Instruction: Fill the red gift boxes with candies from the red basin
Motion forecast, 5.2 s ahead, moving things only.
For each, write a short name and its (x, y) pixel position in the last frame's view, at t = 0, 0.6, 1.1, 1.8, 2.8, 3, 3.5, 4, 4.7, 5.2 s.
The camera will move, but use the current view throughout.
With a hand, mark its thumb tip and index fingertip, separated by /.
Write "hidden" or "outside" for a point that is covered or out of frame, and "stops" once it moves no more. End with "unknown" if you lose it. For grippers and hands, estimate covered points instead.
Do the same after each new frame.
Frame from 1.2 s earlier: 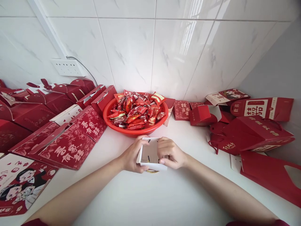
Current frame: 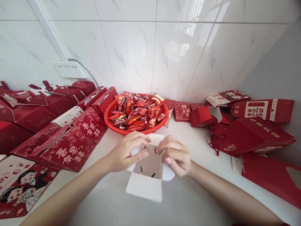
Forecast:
red gift box with gold rope handles: (149, 166) (149, 175) (148, 169) (147, 163) (148, 162) (148, 161) (148, 158) stops
small dark red gift box with gold lettering: hidden hidden hidden hidden hidden hidden hidden (215, 151) (215, 151) (207, 151)
red and white wrapped candy: hidden hidden hidden hidden hidden hidden (148, 109) (148, 157) stops
left hand: (147, 154)/(150, 153) (147, 203)/(155, 145) (146, 196)/(151, 146) (146, 186)/(153, 142) (147, 185)/(150, 141) (147, 181)/(151, 140) (146, 176)/(150, 138) (145, 176)/(149, 143) (146, 171)/(152, 140) (144, 171)/(151, 136)
right hand: (169, 157)/(167, 165) (139, 119)/(138, 122) (140, 125)/(135, 121) (152, 110)/(152, 109) (143, 120)/(143, 118) (141, 123)/(142, 117) (147, 111)/(147, 106) (149, 155)/(147, 154) (150, 141)/(149, 145) (200, 126)/(202, 132)

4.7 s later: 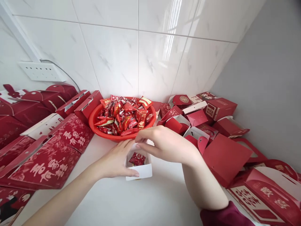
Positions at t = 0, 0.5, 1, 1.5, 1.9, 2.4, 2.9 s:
small red gift box with round gold emblem: (177, 126) (177, 126) (177, 126) (176, 130) (185, 90) (189, 96) (189, 96)
small dark red gift box with gold lettering: (196, 139) (191, 147) (178, 123) (167, 103) stops
right hand: (140, 144)/(140, 148) (184, 125)/(186, 130) unknown

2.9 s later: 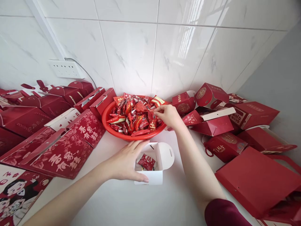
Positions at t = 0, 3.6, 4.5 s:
red-orange wrapped candy: (152, 117) (149, 164) (149, 164)
right hand: (156, 112)/(154, 115) (141, 136)/(141, 133) (151, 126)/(147, 114)

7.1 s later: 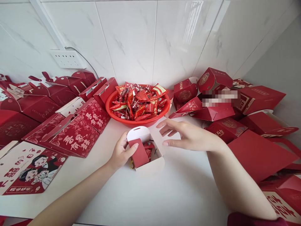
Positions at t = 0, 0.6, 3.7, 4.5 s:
left hand: (138, 143)/(137, 131) (132, 142)/(138, 139) unknown
right hand: (166, 146)/(157, 131) (149, 148)/(149, 133) (130, 150)/(122, 148) (216, 79)/(210, 84)

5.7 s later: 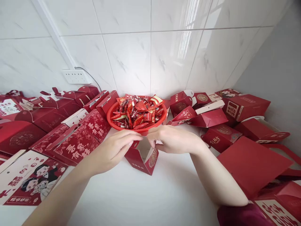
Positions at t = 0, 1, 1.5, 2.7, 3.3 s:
small red gift box with round gold emblem: (142, 156) (145, 151) (146, 155) (151, 155) (150, 154)
left hand: (131, 144)/(142, 140) (144, 161)/(139, 165) (145, 168)/(136, 157) (153, 165)/(142, 146) (148, 165)/(146, 137)
right hand: (160, 143)/(159, 150) (164, 153)/(148, 161) (161, 145)/(156, 153) (150, 141)/(150, 142) (141, 144)/(142, 145)

